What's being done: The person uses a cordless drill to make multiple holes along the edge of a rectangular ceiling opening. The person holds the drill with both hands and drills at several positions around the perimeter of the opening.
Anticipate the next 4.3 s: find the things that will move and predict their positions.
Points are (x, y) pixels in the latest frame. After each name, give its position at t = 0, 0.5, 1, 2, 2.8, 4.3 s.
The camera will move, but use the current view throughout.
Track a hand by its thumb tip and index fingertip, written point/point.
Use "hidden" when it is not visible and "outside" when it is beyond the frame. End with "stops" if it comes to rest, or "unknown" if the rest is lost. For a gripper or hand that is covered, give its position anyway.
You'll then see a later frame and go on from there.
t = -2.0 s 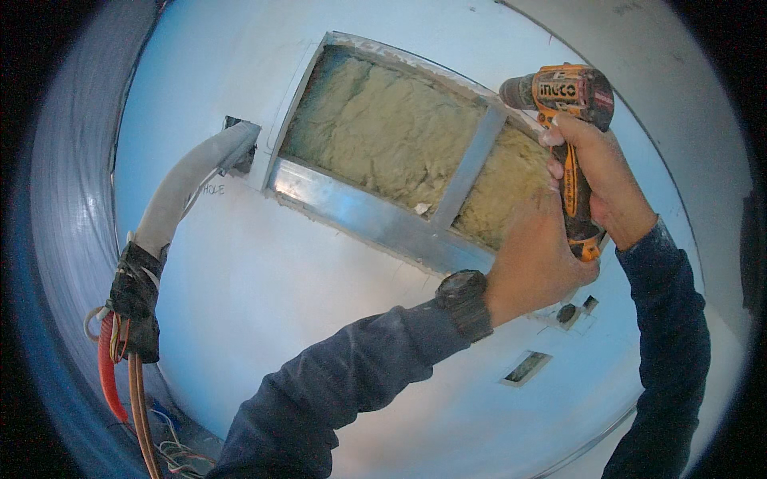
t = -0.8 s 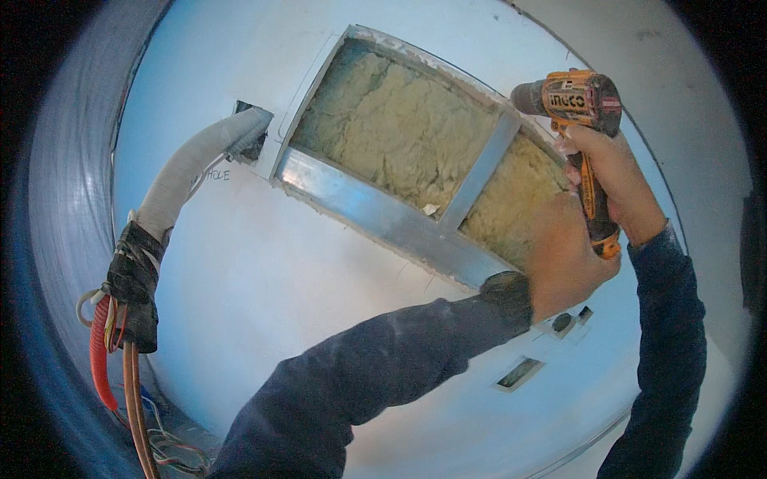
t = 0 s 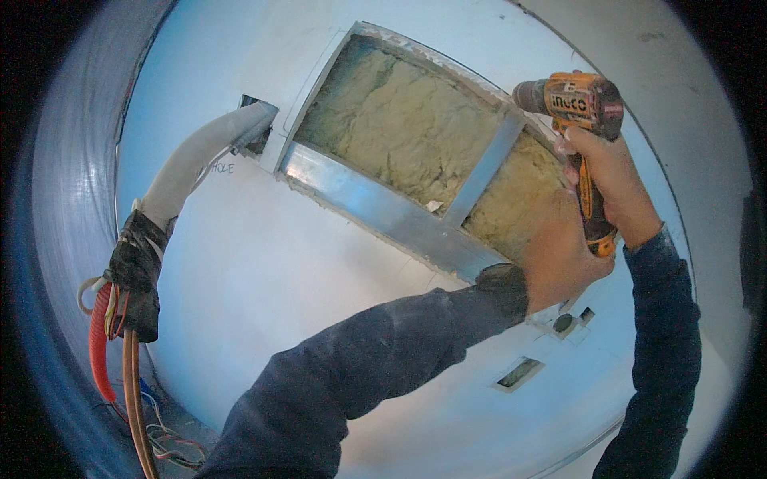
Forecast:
orange and black cordless drill: (579, 110) (581, 113) (585, 120) (387, 446) (335, 454) (405, 359)
left hand: (602, 253)/(578, 200) (588, 254)/(566, 204) (587, 257)/(561, 209) (413, 210)/(395, 198) (419, 213)/(400, 187) (431, 441)/(377, 356)
right hand: (564, 137)/(560, 133) (567, 131)/(558, 128) (571, 138)/(555, 133) (350, 427)/(356, 410) (298, 447)/(305, 427) (360, 424)/(367, 342)

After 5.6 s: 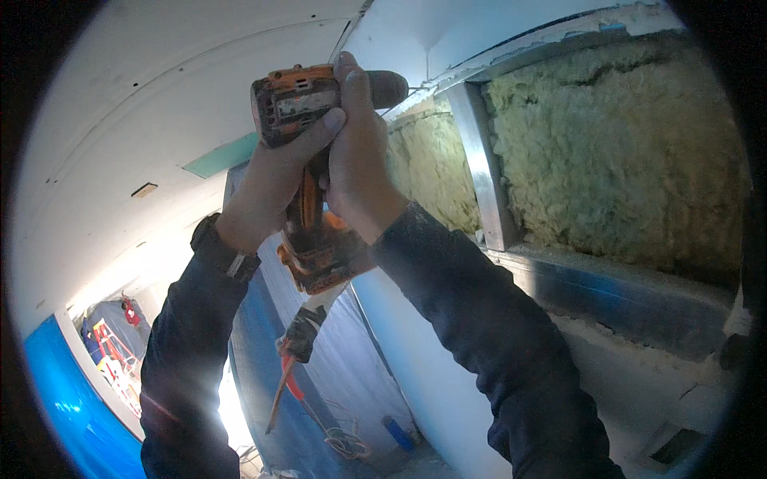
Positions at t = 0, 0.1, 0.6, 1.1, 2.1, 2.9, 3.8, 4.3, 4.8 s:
orange and black cordless drill: (306, 108) (312, 103) (317, 99) (319, 98) (321, 98) (320, 99) (319, 101) stops
left hand: (337, 111)/(342, 107) (342, 106)/(346, 100) (353, 104)/(352, 106) (352, 106)/(352, 101) (352, 99)/(359, 106) (353, 102)/(362, 113) (351, 106)/(362, 115) stops
right hand: (358, 67)/(313, 80) (367, 61)/(321, 75) (370, 57)/(312, 78) (379, 57)/(312, 87) (360, 53)/(308, 71) (368, 58)/(312, 87) (376, 58)/(313, 86) (385, 61)/(314, 83) (367, 62)/(306, 95)

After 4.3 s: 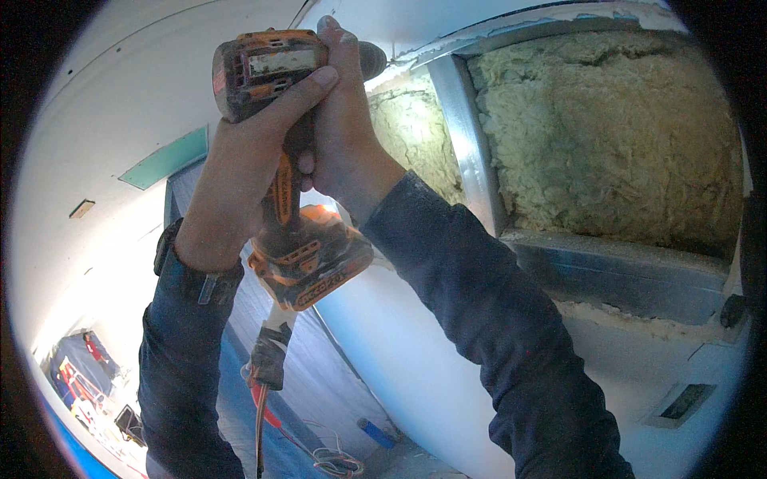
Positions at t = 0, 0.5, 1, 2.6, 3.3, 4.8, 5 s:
orange and black cordless drill: (278, 77) (278, 78) (278, 77) (275, 86) (274, 83) (260, 103) (246, 111)
left hand: (322, 76)/(329, 88) (323, 77)/(328, 88) (319, 74)/(325, 88) (316, 84)/(320, 104) (313, 81)/(321, 96) (297, 100)/(299, 96) (286, 121)/(287, 122)
right hand: (365, 25)/(273, 53) (343, 26)/(262, 67) (351, 26)/(268, 61) (342, 31)/(262, 72) (337, 27)/(258, 68) (298, 119)/(283, 118) (312, 120)/(315, 117)

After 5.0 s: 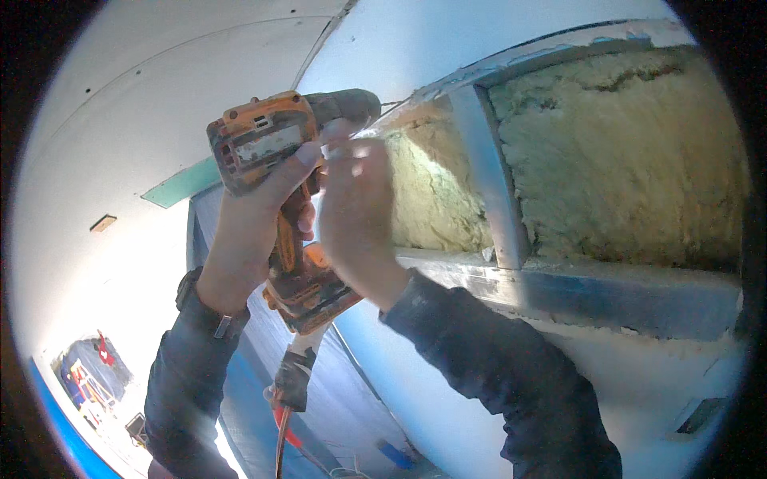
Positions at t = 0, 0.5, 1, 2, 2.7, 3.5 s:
orange and black cordless drill: (273, 141) (268, 179) (291, 151) (309, 127) stops
left hand: (314, 153)/(314, 153) (313, 188)/(305, 193) (334, 167)/(334, 166) (353, 132)/(350, 140) (348, 140)/(346, 143) (345, 136)/(344, 139)
right hand: (338, 149)/(340, 146) (393, 148)/(425, 103) (348, 180)/(344, 179) (312, 226)/(321, 210) (314, 207)/(323, 214) (314, 205)/(320, 216)

